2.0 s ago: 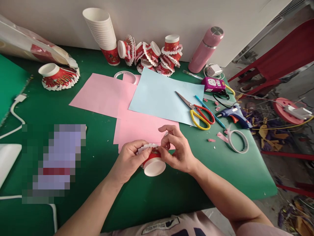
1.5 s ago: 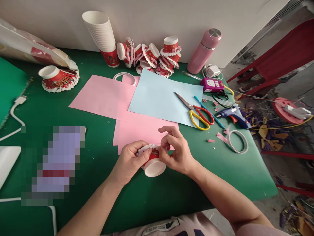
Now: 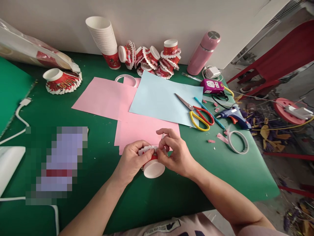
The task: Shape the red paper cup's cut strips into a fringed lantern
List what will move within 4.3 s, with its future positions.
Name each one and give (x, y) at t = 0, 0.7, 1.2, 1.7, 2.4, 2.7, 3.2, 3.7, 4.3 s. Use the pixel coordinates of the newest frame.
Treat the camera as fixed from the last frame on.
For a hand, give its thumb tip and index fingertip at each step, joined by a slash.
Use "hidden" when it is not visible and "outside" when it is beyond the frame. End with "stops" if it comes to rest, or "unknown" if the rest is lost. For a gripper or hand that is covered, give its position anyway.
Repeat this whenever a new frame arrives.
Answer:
red fringed paper cup: (153, 163) (153, 162) (154, 160) (155, 160) (158, 167) (162, 171) (165, 172) (162, 169) (163, 169)
left hand: (156, 148)/(153, 152) (154, 147)/(153, 153) (152, 146)/(150, 149) (154, 146)/(151, 150) (155, 147)/(157, 156) (159, 156)/(160, 162) (160, 162)/(161, 162) (157, 158)/(158, 160) (157, 157)/(155, 162)
right hand: (160, 150)/(162, 153) (158, 149)/(159, 152) (161, 142)/(161, 145) (159, 146)/(162, 147) (161, 149)/(166, 151) (162, 152)/(165, 153) (160, 153)/(162, 152) (160, 153)/(160, 154) (161, 153)/(162, 152)

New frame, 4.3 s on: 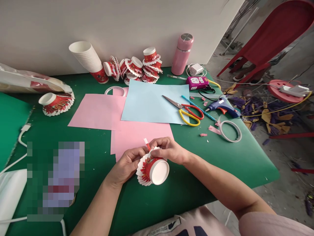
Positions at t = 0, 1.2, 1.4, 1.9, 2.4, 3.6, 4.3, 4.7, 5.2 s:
red fringed paper cup: (153, 168) (152, 161) (152, 162) (152, 163) (150, 162) (148, 167) stops
left hand: (145, 158)/(146, 163) (151, 149)/(151, 154) (151, 149)/(150, 155) (152, 150)/(152, 155) (148, 150)/(149, 155) (148, 151)/(151, 157) (144, 150)/(146, 159) (145, 151)/(147, 160) (150, 155)/(151, 160)
right hand: (149, 154)/(152, 153) (151, 149)/(153, 148) (150, 148)/(151, 149) (149, 147)/(154, 148) (153, 138)/(151, 144) (150, 148)/(147, 149) (153, 152)/(142, 153) (152, 145)/(149, 149) (148, 152)/(150, 154)

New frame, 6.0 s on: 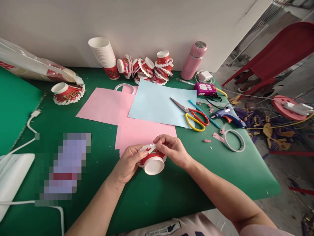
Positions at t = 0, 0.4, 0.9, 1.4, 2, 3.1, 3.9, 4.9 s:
right hand: (156, 144)/(158, 149) (156, 145)/(157, 148) (158, 141)/(156, 145) (157, 149)/(151, 147) (155, 152)/(158, 155) (157, 150)/(159, 153) (158, 143)/(158, 149) (154, 145)/(157, 150)

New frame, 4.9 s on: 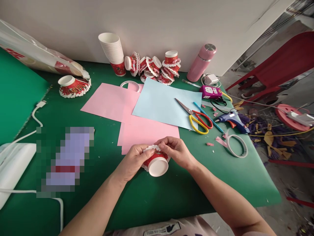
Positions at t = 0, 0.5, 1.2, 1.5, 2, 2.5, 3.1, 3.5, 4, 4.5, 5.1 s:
red fringed paper cup: (156, 162) (157, 160) (157, 159) (158, 162) (158, 134) (167, 130) (168, 128) (166, 130) (169, 127) stops
left hand: (156, 148)/(158, 157) (155, 147)/(158, 152) (156, 146)/(158, 149) (158, 148)/(159, 152) (152, 138)/(152, 137) (154, 130)/(158, 130) (168, 140)/(167, 142) (170, 141)/(169, 138) (167, 139)/(168, 143) stops
right hand: (158, 144)/(160, 150) (160, 142)/(158, 147) (165, 136)/(158, 142) (161, 146)/(165, 150) (176, 138)/(172, 142) (179, 137)/(177, 141) (173, 140)/(170, 142) (174, 139)/(171, 142) (175, 137)/(172, 139) (174, 137)/(173, 143) (173, 139)/(172, 144)

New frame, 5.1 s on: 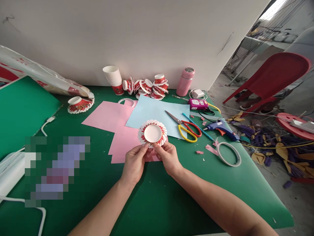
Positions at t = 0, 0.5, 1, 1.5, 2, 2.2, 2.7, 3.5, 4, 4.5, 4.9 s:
red fringed paper cup: (153, 134) (153, 134) (153, 134) (153, 134) (153, 134) (152, 135) (153, 136) (151, 137) (145, 135) (148, 135) (148, 135)

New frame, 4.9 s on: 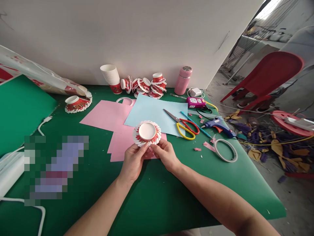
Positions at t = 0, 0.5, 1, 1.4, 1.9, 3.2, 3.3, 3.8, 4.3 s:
red fringed paper cup: (147, 133) (148, 134) (149, 134) (149, 133) (151, 132) (146, 158) (150, 159) (149, 156) (150, 156)
left hand: (149, 143)/(150, 144) (150, 143)/(150, 144) (149, 143)/(151, 142) (149, 142)/(149, 143) (150, 145)/(150, 146) (141, 146)/(141, 147) (146, 148)/(144, 151) (146, 142)/(147, 146) (152, 154)/(150, 148)
right hand: (150, 144)/(150, 147) (149, 146)/(150, 149) (149, 147)/(149, 150) (153, 140)/(155, 145) (154, 140)/(154, 144) (161, 135)/(156, 132) (158, 137)/(154, 138) (155, 140)/(155, 144) (155, 141)/(155, 146)

